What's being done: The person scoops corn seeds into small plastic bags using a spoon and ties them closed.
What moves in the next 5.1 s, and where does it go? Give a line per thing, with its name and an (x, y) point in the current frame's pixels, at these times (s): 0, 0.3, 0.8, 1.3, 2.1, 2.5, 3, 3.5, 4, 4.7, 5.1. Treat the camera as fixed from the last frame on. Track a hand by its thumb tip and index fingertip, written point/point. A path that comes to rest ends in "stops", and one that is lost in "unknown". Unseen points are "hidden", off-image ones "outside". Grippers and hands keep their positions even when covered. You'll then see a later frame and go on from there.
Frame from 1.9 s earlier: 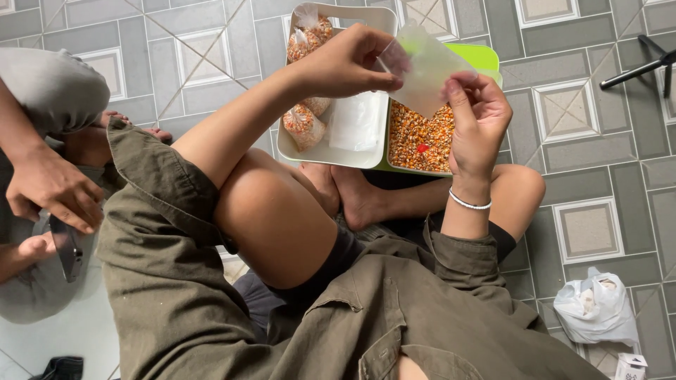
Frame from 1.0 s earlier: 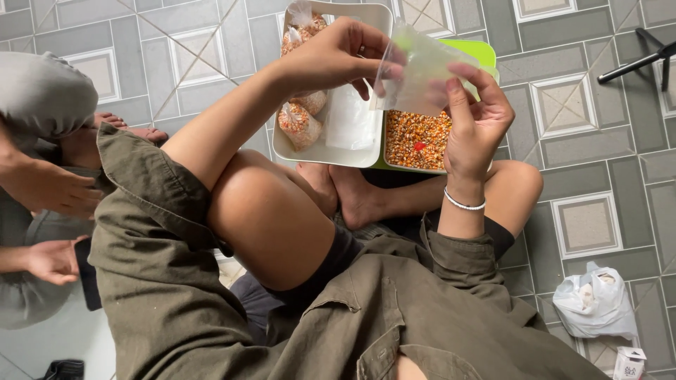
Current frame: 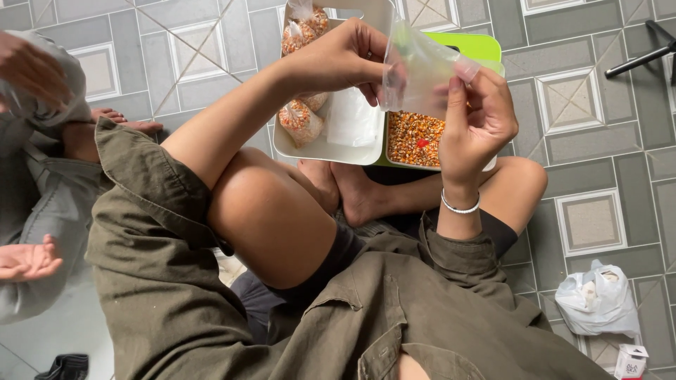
small clear plastic bag: (426, 72) (426, 74) (420, 76) (422, 78) (427, 72) (425, 75) (425, 70) (425, 72) (455, 54) (457, 51) (457, 57)
left hand: (401, 81)/(405, 83) (399, 74)/(408, 75) (397, 75)/(406, 73) (394, 96)/(402, 91) (382, 92)/(398, 90) (390, 98)/(387, 109) (390, 90)/(388, 102) (394, 90)/(383, 102) (411, 76)/(407, 53) (413, 73)/(417, 62) (413, 80)/(425, 61)
right hand: (451, 80)/(457, 69) (449, 81)/(453, 70) (447, 82)/(448, 75) (451, 81)/(452, 72) (464, 84)/(467, 71) (457, 87)/(458, 76) (462, 89)/(462, 77) (460, 90)/(459, 77) (479, 86)/(489, 64) (468, 84)/(498, 61) (491, 79)/(494, 76)

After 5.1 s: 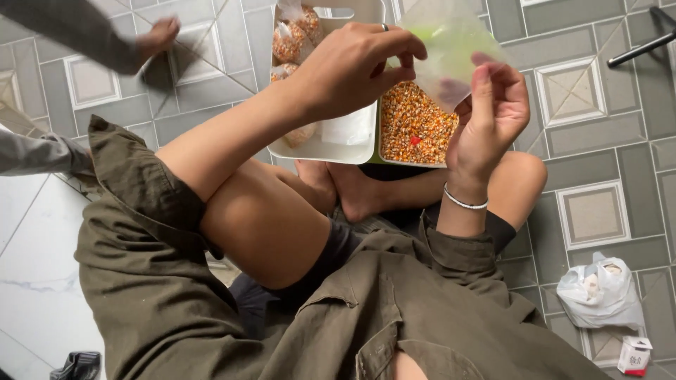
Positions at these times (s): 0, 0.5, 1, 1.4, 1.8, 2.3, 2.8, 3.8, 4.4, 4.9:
small clear plastic bag: (449, 51) (451, 55) (466, 51) (463, 66) (479, 79) (480, 45) (482, 65) (424, 86) (413, 90) (416, 94)
left hand: (406, 76)/(417, 56) (416, 73)/(413, 1) (432, 100)/(438, 72) (416, 82)/(421, 41) (441, 104)/(449, 57) (433, 93)/(437, 67) (474, 55)/(470, 32) (399, 79)/(404, 47) (406, 83)/(406, 66) (407, 78)/(408, 77)
right hand: (484, 72)/(487, 69) (491, 78)/(498, 73) (466, 87)/(509, 55) (478, 96)/(506, 75) (515, 65)/(527, 55) (545, 35)/(553, 22) (513, 7)/outside (449, 88)/(446, 72) (433, 100)/(433, 92) (429, 97)/(434, 80)

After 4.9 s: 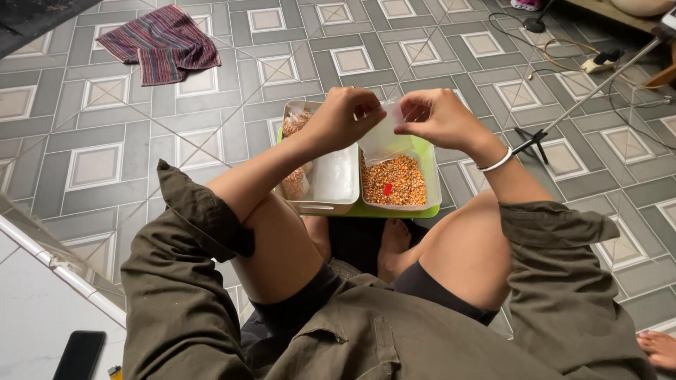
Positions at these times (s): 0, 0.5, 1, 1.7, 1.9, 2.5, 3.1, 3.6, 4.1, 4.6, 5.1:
small clear plastic bag: (384, 129) (387, 122) (394, 121) (404, 128) (398, 117) (389, 108) (395, 112) (399, 120) (402, 131) (404, 128) (387, 112)
left hand: (378, 114)/(379, 115) (381, 101)/(378, 103) (385, 110)/(381, 112) (393, 110)/(394, 105) (383, 98)/(381, 94) (380, 96)/(372, 79) (382, 139)/(377, 97) (376, 121)/(374, 110) (386, 126)/(380, 106) (377, 135)/(373, 133) (379, 99)/(373, 103)
right hand: (393, 132)/(396, 121) (402, 121)/(398, 106) (411, 112)/(408, 107) (412, 120)/(401, 112) (408, 108)/(401, 104) (405, 104)/(402, 97) (406, 101)/(406, 96) (405, 95)/(403, 94) (395, 99)/(391, 97) (400, 97)/(396, 93) (391, 92)/(402, 94)

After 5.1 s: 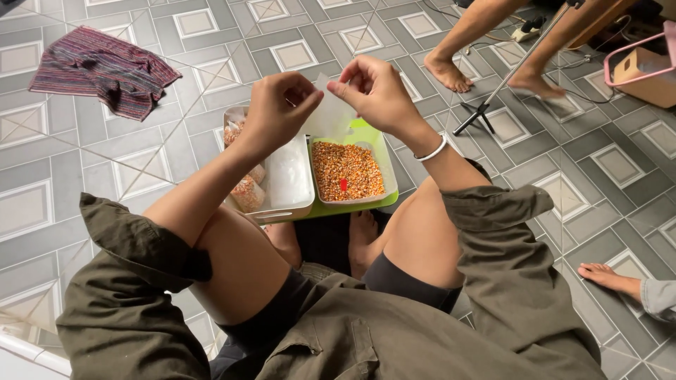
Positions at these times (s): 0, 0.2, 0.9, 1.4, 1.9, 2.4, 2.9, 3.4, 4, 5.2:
small clear plastic bag: (330, 108) (323, 101) (327, 114) (330, 117) (332, 123) (329, 117) (336, 116) (332, 101) (326, 107) (337, 104)
left hand: (319, 96)/(315, 101) (324, 90)/(322, 91) (323, 90)/(321, 101) (324, 93)/(325, 101) (328, 96)/(329, 108) (328, 100)/(326, 108) (323, 120)/(310, 129) (337, 129)/(330, 73) (332, 131)/(331, 82) (325, 126)/(339, 69)
right hand: (330, 88)/(341, 88) (316, 96)/(317, 96) (326, 103)/(319, 98) (333, 100)/(328, 97) (334, 106)/(328, 102) (340, 100)/(338, 99) (351, 102)/(348, 97) (342, 99)/(343, 89) (316, 113)/(325, 126) (332, 100)/(319, 102)

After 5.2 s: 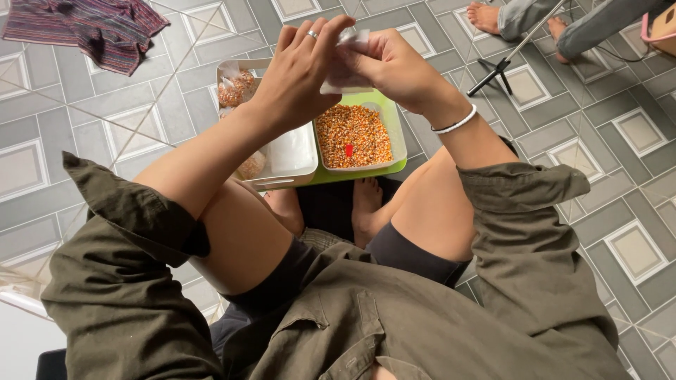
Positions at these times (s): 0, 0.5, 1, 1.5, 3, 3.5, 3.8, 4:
small clear plastic bag: (345, 61) (344, 65) (345, 61) (337, 61) (351, 46) (353, 46) (355, 46) (354, 37)
left hand: (331, 87)/(349, 19) (341, 66)/(339, 30) (342, 74)/(342, 20) (332, 89)/(336, 29) (347, 79)/(341, 20) (351, 76)/(345, 19) (353, 78)/(346, 21) (351, 75)/(344, 15)
right hand: (341, 57)/(325, 59) (344, 46)/(326, 70) (340, 55)/(337, 79) (349, 57)/(350, 32) unknown

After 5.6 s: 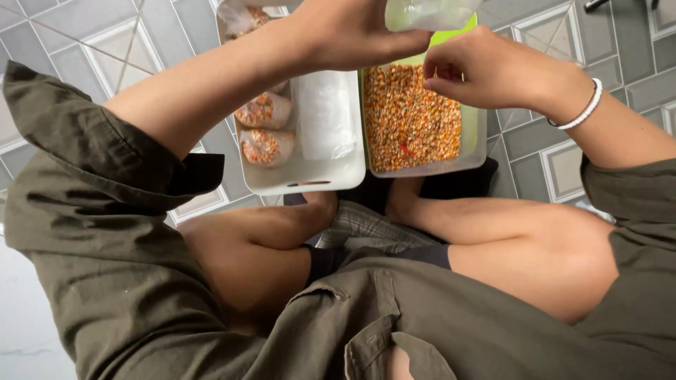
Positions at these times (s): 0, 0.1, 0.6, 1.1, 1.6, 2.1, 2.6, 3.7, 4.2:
small clear plastic bag: (430, 13) (433, 11) (448, 44) (410, 33) (411, 54) (403, 55) (407, 57) (378, 68) (375, 76)
red plastic spoon: (405, 148) (405, 148) (399, 113) (452, 54) (435, 65) (482, 19) (460, 21) (410, 73) (401, 82)
left hand: (415, 34)/(403, 13) (417, 40)/outside (432, 84)/(468, 3) (409, 69)/outside (406, 89)/(423, 8) (401, 90)/(415, 18) (403, 94)/(413, 26) (386, 100)/(389, 60) (389, 109)/(390, 67)
right hand: (435, 84)/(442, 85) (428, 101)/(439, 100) (407, 112)/(405, 113) (452, 37)/(449, 47) (432, 55)/(428, 63) outside/(489, 1) outside/(458, 3) (409, 62)/(407, 70) (404, 63)/(398, 72)

